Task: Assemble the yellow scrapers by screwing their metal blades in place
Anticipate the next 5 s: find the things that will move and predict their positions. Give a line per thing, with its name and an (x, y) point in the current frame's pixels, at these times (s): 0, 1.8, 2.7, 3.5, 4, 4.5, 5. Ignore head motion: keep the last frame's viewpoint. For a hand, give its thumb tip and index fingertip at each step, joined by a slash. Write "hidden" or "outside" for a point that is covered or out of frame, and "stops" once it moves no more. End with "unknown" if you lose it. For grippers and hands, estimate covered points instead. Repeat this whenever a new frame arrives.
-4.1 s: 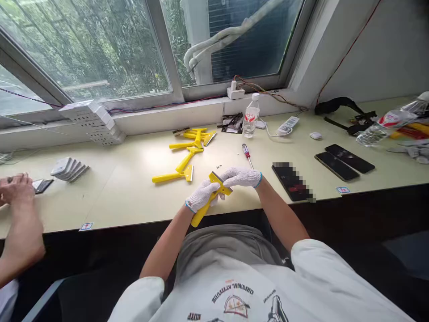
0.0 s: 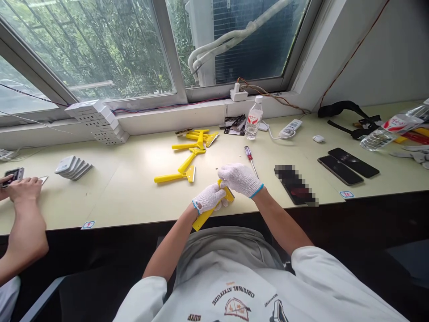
yellow scraper with metal blade: (214, 202) (212, 199) (211, 197) (210, 197) (211, 196) (214, 199) (215, 187)
left hand: (229, 194)/(229, 197) (219, 181)/(220, 188) (217, 179)/(218, 181) (219, 181)/(219, 179) (221, 184)/(223, 187) (226, 189)/(229, 189) (222, 189)/(218, 171)

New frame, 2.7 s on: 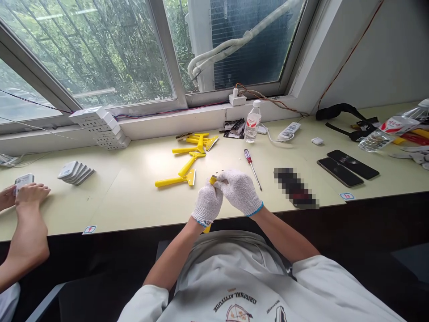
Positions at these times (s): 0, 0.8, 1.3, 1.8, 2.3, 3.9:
yellow scraper with metal blade: (211, 200) (211, 200) (211, 199) (214, 203) (216, 191) (204, 185)
left hand: (217, 183)/(218, 184) (220, 185)/(219, 183) (221, 188)/(224, 191) (226, 193)/(229, 192) (222, 193)/(218, 175) (210, 180)/(207, 177)
right hand: (216, 182)/(217, 183) (219, 182)/(218, 184) (219, 182)/(219, 178) (222, 190)/(218, 187) (223, 182)/(224, 181) (214, 189)/(213, 181)

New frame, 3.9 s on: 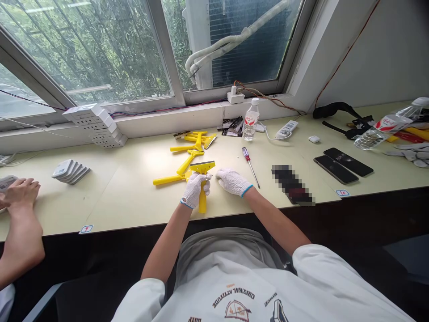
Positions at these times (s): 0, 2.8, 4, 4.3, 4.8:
yellow scraper with metal blade: (202, 182) (207, 182) (213, 191) stops
left hand: (209, 177)/(205, 175) (220, 181)/(215, 180) stops
right hand: (212, 187)/(211, 179) (217, 171)/(221, 171) (240, 164)/(245, 156) (240, 165)/(240, 161) (251, 141)/(248, 143)

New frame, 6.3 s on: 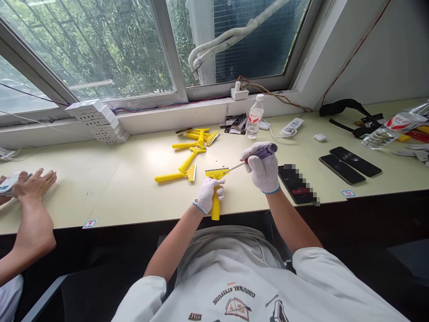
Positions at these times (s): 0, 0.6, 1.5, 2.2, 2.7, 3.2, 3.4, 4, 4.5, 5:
screwdriver with red and purple handle: (249, 160) (252, 157) (248, 163) (255, 153) (257, 158) (253, 159) stops
right hand: (249, 158)/(251, 153) (251, 153)/(252, 150) (252, 168)/(253, 150) (249, 153)/(255, 145) (262, 152)/(267, 143) (258, 153)/(263, 145) (258, 153)/(264, 145) (257, 153)/(264, 145) (255, 160)/(260, 153) (258, 160)/(262, 149)

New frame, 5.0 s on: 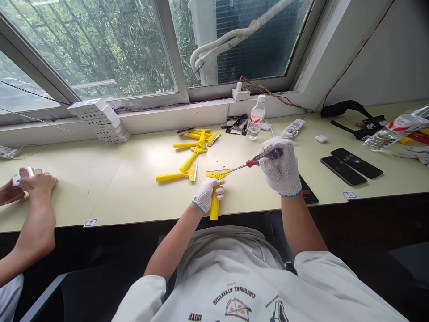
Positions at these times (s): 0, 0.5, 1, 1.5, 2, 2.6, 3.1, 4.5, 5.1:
screwdriver with red and purple handle: (253, 162) (254, 161) (254, 161) (256, 157) (246, 179) (254, 162) (256, 160) (248, 165) (237, 167)
left hand: (223, 183)/(221, 180) (223, 184)/(220, 181) (224, 184)/(221, 180) (226, 185)/(223, 180) (226, 185)/(221, 180) (225, 187)/(223, 181) (225, 187)/(224, 181) (215, 180)/(213, 177) (226, 190)/(227, 188)
right hand: (259, 160)/(264, 150) (259, 158)/(264, 149) (260, 156)/(265, 148) (260, 150)/(264, 145) (248, 186)/(247, 189) (258, 158)/(261, 160) (260, 152)/(265, 152) (244, 156)/(245, 151) (237, 166)/(237, 166)

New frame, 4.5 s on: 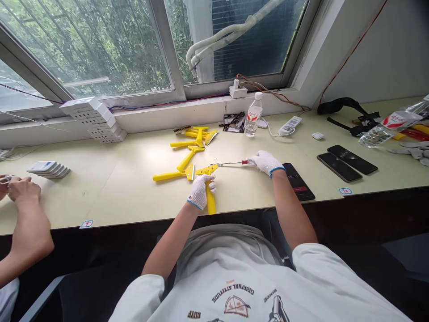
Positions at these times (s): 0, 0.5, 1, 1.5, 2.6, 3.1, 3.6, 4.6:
yellow scraper with metal blade: (208, 184) (216, 191) (216, 192) (215, 191) (216, 192) (217, 194) (218, 193) (194, 178)
screwdriver with red and purple handle: (245, 163) (234, 165) stops
left hand: (213, 178)/(210, 175) (223, 188)/(224, 187) (224, 189)/(225, 188) (224, 189)/(226, 186) (224, 194)/(225, 189) (226, 195)/(227, 194) (222, 189)/(223, 186) (199, 172)/(197, 169)
right hand: (241, 154)/(242, 149) (234, 164)/(235, 164) (234, 176)/(233, 178) (231, 174)/(231, 176) (224, 175)/(223, 178) (224, 173)/(225, 178) (225, 175)/(225, 178) (241, 165)/(240, 161)

